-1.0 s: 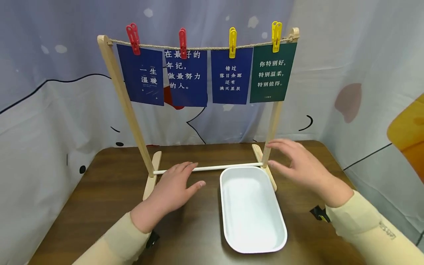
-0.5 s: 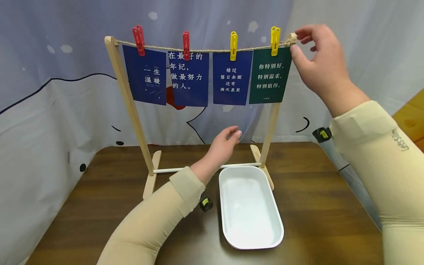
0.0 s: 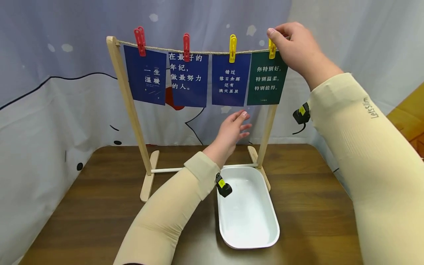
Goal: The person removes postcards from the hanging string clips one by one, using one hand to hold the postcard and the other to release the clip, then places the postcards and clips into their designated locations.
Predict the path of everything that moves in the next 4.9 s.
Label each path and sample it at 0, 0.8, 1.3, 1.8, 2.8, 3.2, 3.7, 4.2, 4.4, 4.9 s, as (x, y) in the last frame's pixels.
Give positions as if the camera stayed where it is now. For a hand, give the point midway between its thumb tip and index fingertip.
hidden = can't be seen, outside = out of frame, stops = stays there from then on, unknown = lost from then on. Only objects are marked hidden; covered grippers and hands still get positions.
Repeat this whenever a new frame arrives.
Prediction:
green postcard: (267, 79) (267, 82) (270, 88) (266, 120) (191, 180) (186, 199) (183, 203) stops
yellow clothespin: (272, 45) (273, 47) (288, 38) (306, 27) (239, 178) (239, 186) stops
left hand: (243, 112) (252, 112) (255, 118) (248, 144) (183, 202) (180, 212) (182, 223) (183, 215) stops

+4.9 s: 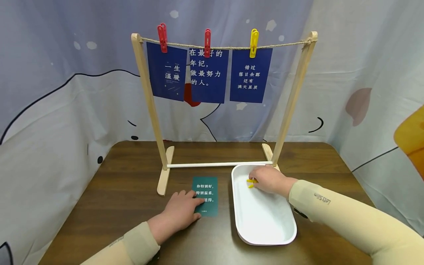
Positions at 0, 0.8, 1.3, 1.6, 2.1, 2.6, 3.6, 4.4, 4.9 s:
blue postcard with small text: (250, 76) (250, 76) (250, 76) (250, 76) (250, 76) (250, 76) (249, 77) (249, 88) (233, 124)
yellow clothespin: (254, 43) (254, 43) (254, 43) (254, 43) (254, 43) (254, 43) (253, 43) (266, 29) (272, 48)
left hand: (202, 207) (202, 207) (211, 160) (221, 129) (233, 106) (237, 103) (238, 104) (237, 115) (221, 144)
right hand: (250, 181) (249, 175) (259, 136) (269, 96) (265, 43) (259, 34) (250, 33) (268, 19) (273, 39)

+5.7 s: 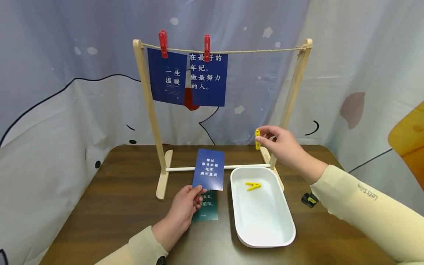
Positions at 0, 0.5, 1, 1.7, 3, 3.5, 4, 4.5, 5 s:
blue postcard with small text: (209, 169) (204, 189) (202, 197) (202, 198) (205, 201) stops
yellow clothespin: (258, 139) (250, 176) (253, 185) (257, 195) (256, 197) stops
left hand: (199, 186) (195, 200) (196, 211) (205, 228) (202, 214) (204, 213) (203, 212) (208, 175) (198, 130)
right hand: (253, 135) (244, 176) (246, 186) (252, 196) (251, 198) (251, 198) (251, 194) (247, 156) (235, 79)

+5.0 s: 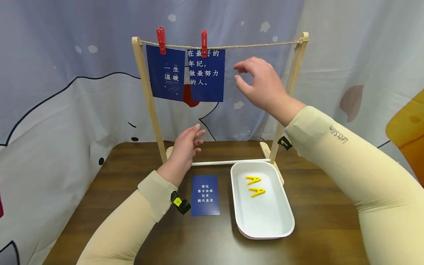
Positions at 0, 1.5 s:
left hand: (198, 126) (198, 103)
right hand: (232, 74) (201, 40)

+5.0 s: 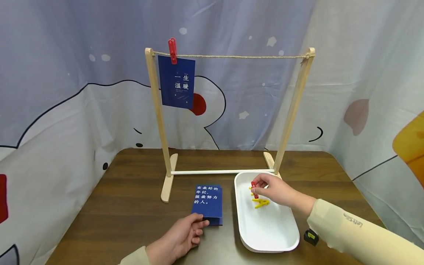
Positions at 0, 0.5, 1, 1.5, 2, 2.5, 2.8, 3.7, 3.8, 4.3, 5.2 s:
red clothespin: (254, 190) (256, 192) (257, 200) (262, 208) (262, 211) (262, 212) (262, 212) (262, 214) stops
left hand: (200, 215) (208, 231) (206, 223) (205, 213) (205, 214) (205, 214) (205, 214) (205, 210) (205, 210) (199, 191) (179, 122)
right hand: (249, 188) (251, 190) (252, 200) (257, 210) (258, 213) (258, 213) (258, 214) (257, 214) (257, 215) (249, 185) (198, 56)

